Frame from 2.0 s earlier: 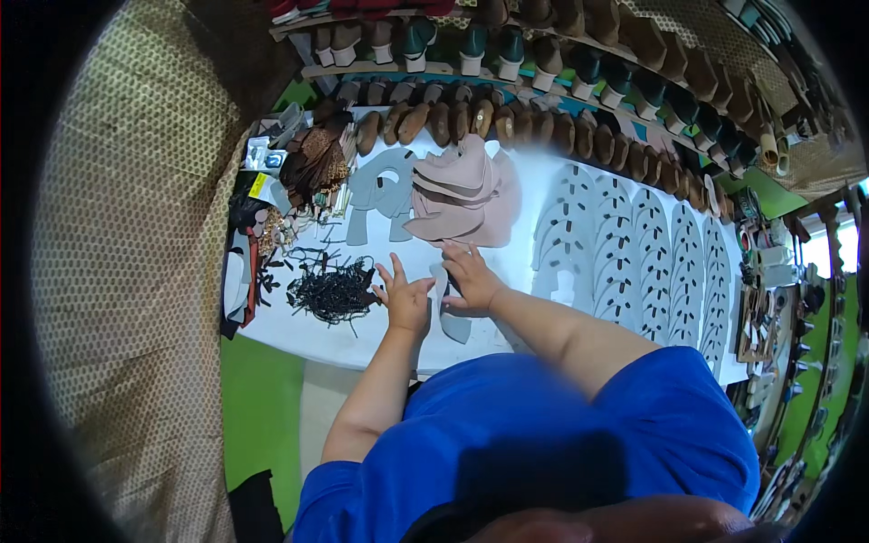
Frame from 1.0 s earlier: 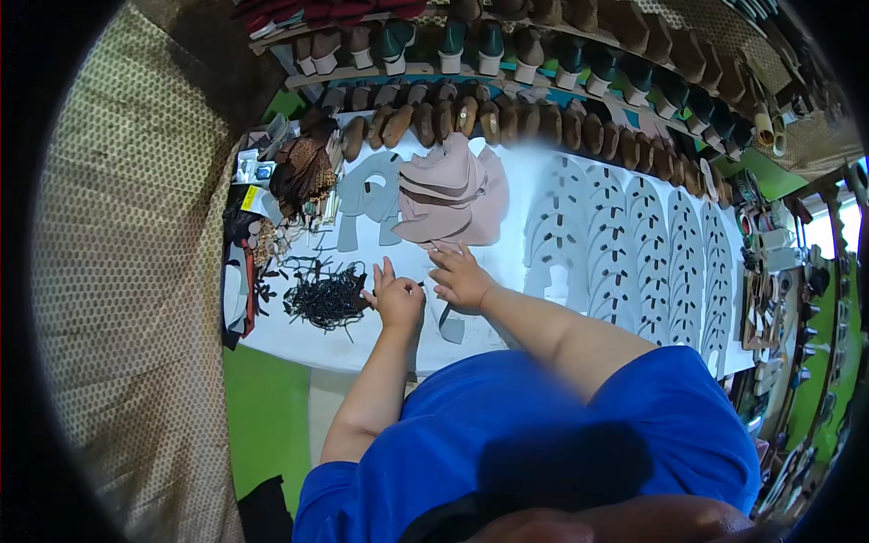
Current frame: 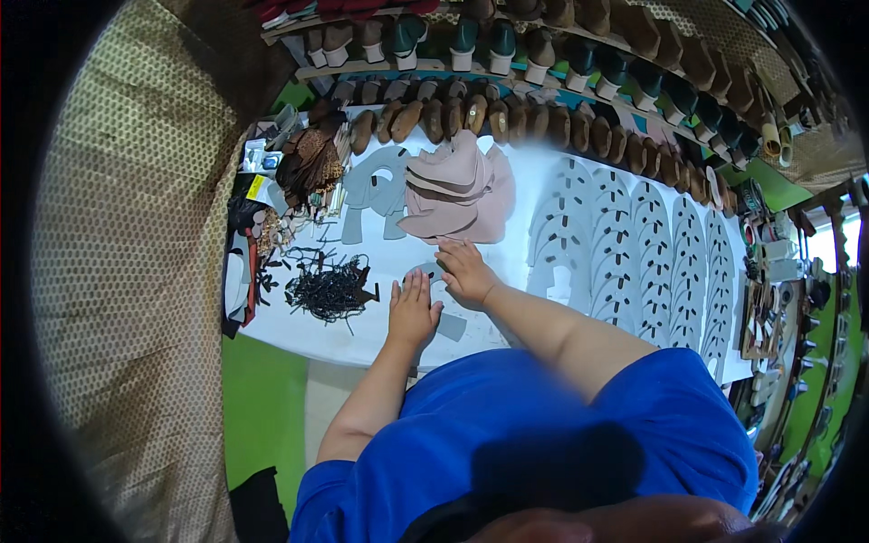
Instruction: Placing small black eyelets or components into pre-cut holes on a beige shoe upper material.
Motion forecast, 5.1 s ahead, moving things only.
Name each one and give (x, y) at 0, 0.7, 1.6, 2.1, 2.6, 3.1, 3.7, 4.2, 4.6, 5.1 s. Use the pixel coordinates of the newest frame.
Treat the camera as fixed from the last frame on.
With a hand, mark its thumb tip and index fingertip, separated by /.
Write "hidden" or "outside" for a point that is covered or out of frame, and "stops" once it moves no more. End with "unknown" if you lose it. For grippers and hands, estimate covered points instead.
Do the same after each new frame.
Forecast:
small black strip: (376, 292) (375, 289) (419, 301) stops
left hand: (438, 304)/(427, 275) (373, 289)/(371, 282) (415, 293)/(412, 294) (411, 297)/(405, 273) (416, 312)/(412, 299) (416, 313)/(418, 303) (417, 314)/(420, 305) (416, 313)/(419, 300) (415, 312)/(419, 301) (410, 298)/(400, 275)
right hand: (443, 276)/(438, 255) (442, 277)/(439, 253) (441, 274)/(445, 248) (440, 274)/(445, 249) (433, 309)/(435, 303) (432, 309)/(425, 295) (432, 313)/(426, 303) (433, 311)/(425, 299) stops

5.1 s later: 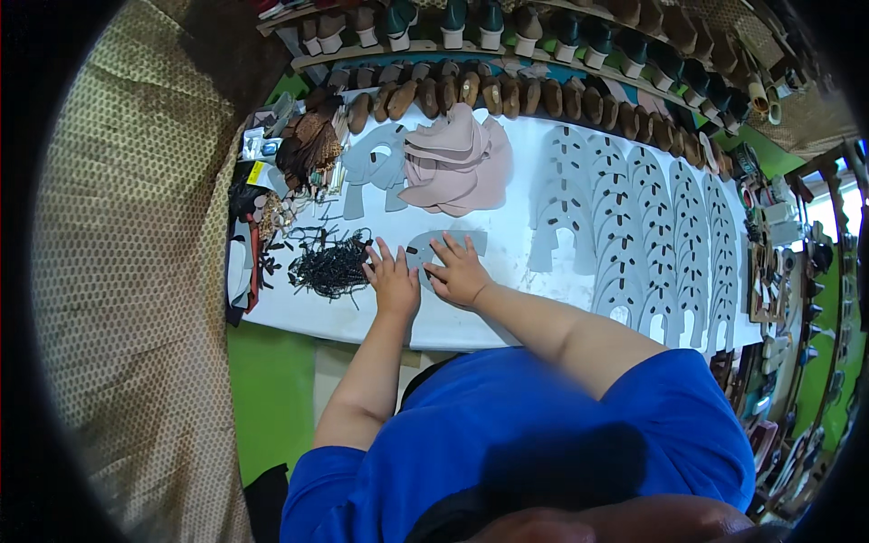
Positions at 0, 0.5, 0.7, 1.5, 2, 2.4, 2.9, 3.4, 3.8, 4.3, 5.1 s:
left hand: (415, 271)/(404, 249) (420, 260)/(416, 255) (427, 266)/(426, 262) (420, 278)/(420, 272) (420, 265)/(422, 262) (420, 265)/(418, 264) (416, 258)/(414, 259) (415, 276)/(418, 259) (412, 261)/(402, 241) (425, 266)/(429, 239) (339, 312)/(304, 280)

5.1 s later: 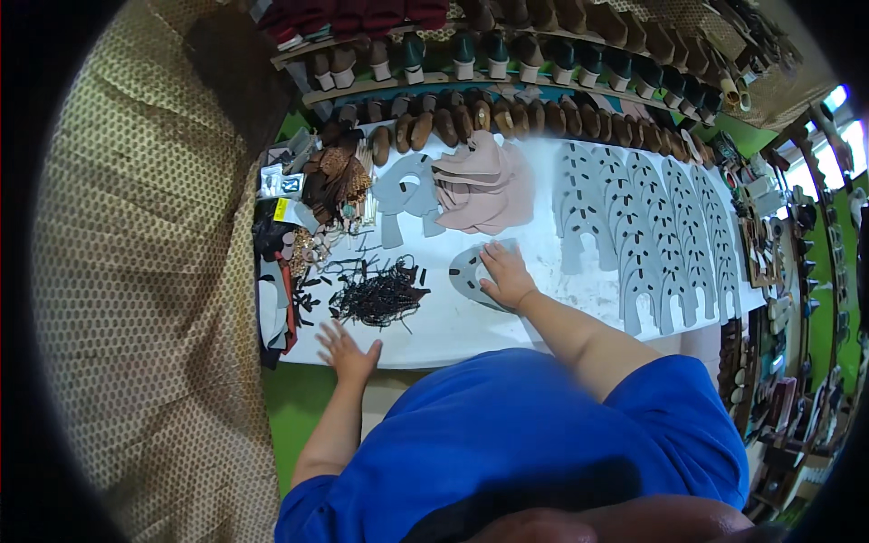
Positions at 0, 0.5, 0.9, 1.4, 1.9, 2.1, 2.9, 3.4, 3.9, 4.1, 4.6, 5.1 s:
grey U-shaped shoe upper: (467, 273) (464, 274) (464, 272) (467, 273) (466, 272) (466, 271) (511, 282) (604, 305) (591, 267) (583, 251) (577, 245) (589, 244)
right hand: (481, 282)/(482, 252) (481, 279)/(481, 251) (471, 285)/(472, 253) (456, 309)/(461, 266) (458, 302)/(459, 261) (454, 299)/(453, 264) (515, 273)/(510, 267) (607, 297)/(606, 285) (587, 262)/(586, 255) (579, 245)/(580, 237) (574, 242)/(577, 232) (588, 295)/(581, 263)

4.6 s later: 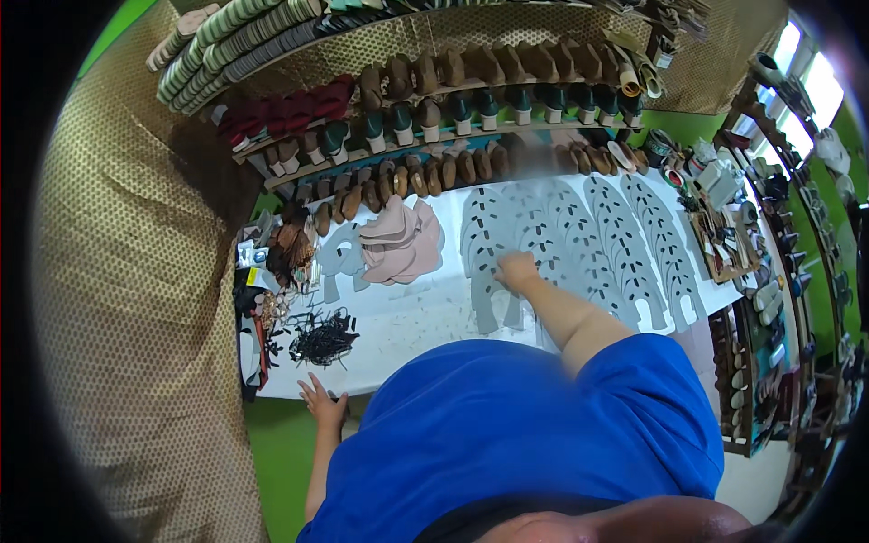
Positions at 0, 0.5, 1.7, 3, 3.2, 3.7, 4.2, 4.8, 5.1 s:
left hand: (347, 396)/(309, 371) (366, 378)/(333, 348) (333, 385)/(301, 361) (317, 374)/(283, 360) (324, 356)/(295, 335) (352, 322)/(340, 301) (348, 274)/(337, 257) (350, 239)/(353, 222) (353, 237)/(352, 225)
right hand: (497, 279)/(502, 269) (515, 327)/(505, 298) (377, 321)/(381, 315) (523, 302)/(526, 303) (524, 304)/(526, 304) (559, 308)/(561, 305) (581, 335)/(582, 334) (563, 364)/(564, 364) (560, 369)/(561, 369)

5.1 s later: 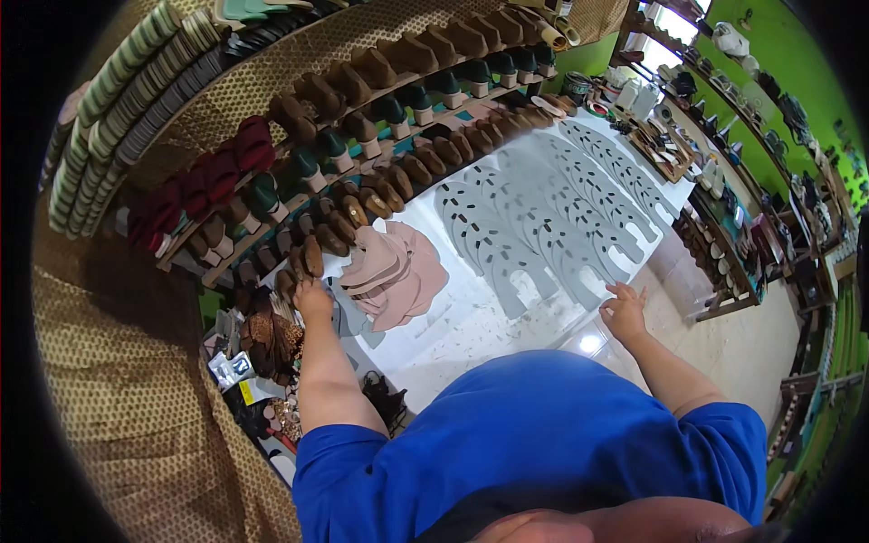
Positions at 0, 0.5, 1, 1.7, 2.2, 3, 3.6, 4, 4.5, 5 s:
grey U-shaped shoe upper: (334, 295) (330, 300) (357, 301) (435, 332) stops
left hand: (328, 296)/(320, 284) (315, 298)/(315, 295) (342, 324)/(339, 316) (426, 346)/(418, 344) (429, 348)/(420, 342) (431, 350)/(421, 341) (433, 351)/(422, 341) (435, 338)/(427, 336) stops
right hand: (603, 314)/(604, 313) (597, 305)/(597, 305) (591, 298)/(591, 299) (554, 298)/(556, 297) (465, 325)/(463, 324) (450, 327)/(449, 325) (456, 330)/(446, 325) stops

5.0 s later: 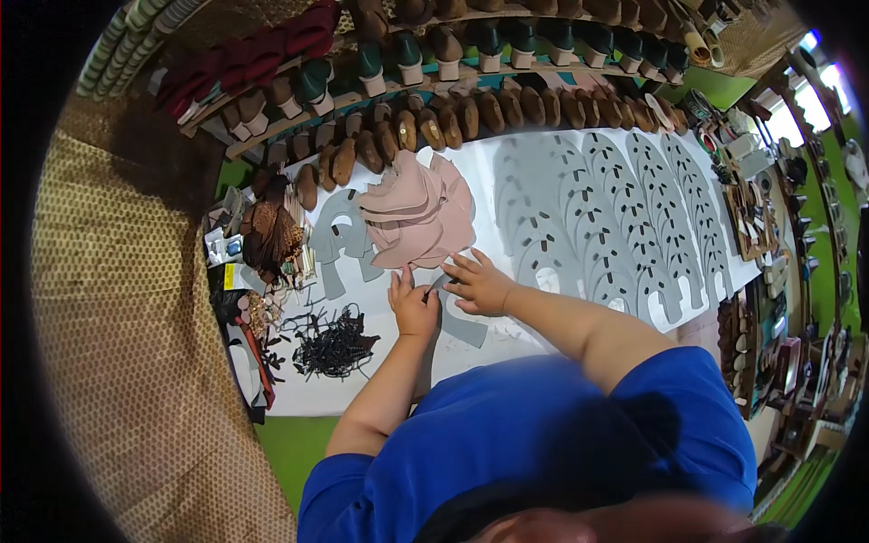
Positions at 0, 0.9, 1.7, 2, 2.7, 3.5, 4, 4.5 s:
grey U-shaped shoe upper: (441, 292) (455, 299) (458, 299) (457, 300) (444, 290) stops
small black strip: (428, 295) (445, 292) (441, 288) (440, 290) (435, 289) stops
small black strip: hidden hidden hidden hidden hidden hidden (350, 310) (369, 313)
left hand: (435, 292)/(431, 290) (443, 295)/(444, 292) (440, 292)/(438, 294) (433, 293)/(432, 296) (450, 310)/(444, 285) (399, 327)/(385, 302) (349, 322)/(350, 312) (361, 318)/(359, 317)
right hand: (460, 303)/(448, 287) (460, 295)/(459, 286) (462, 289)/(458, 281) (462, 290)/(458, 280) (464, 276)/(456, 260) (464, 277)/(462, 254) (466, 275)/(466, 250) (427, 306)/(425, 287)

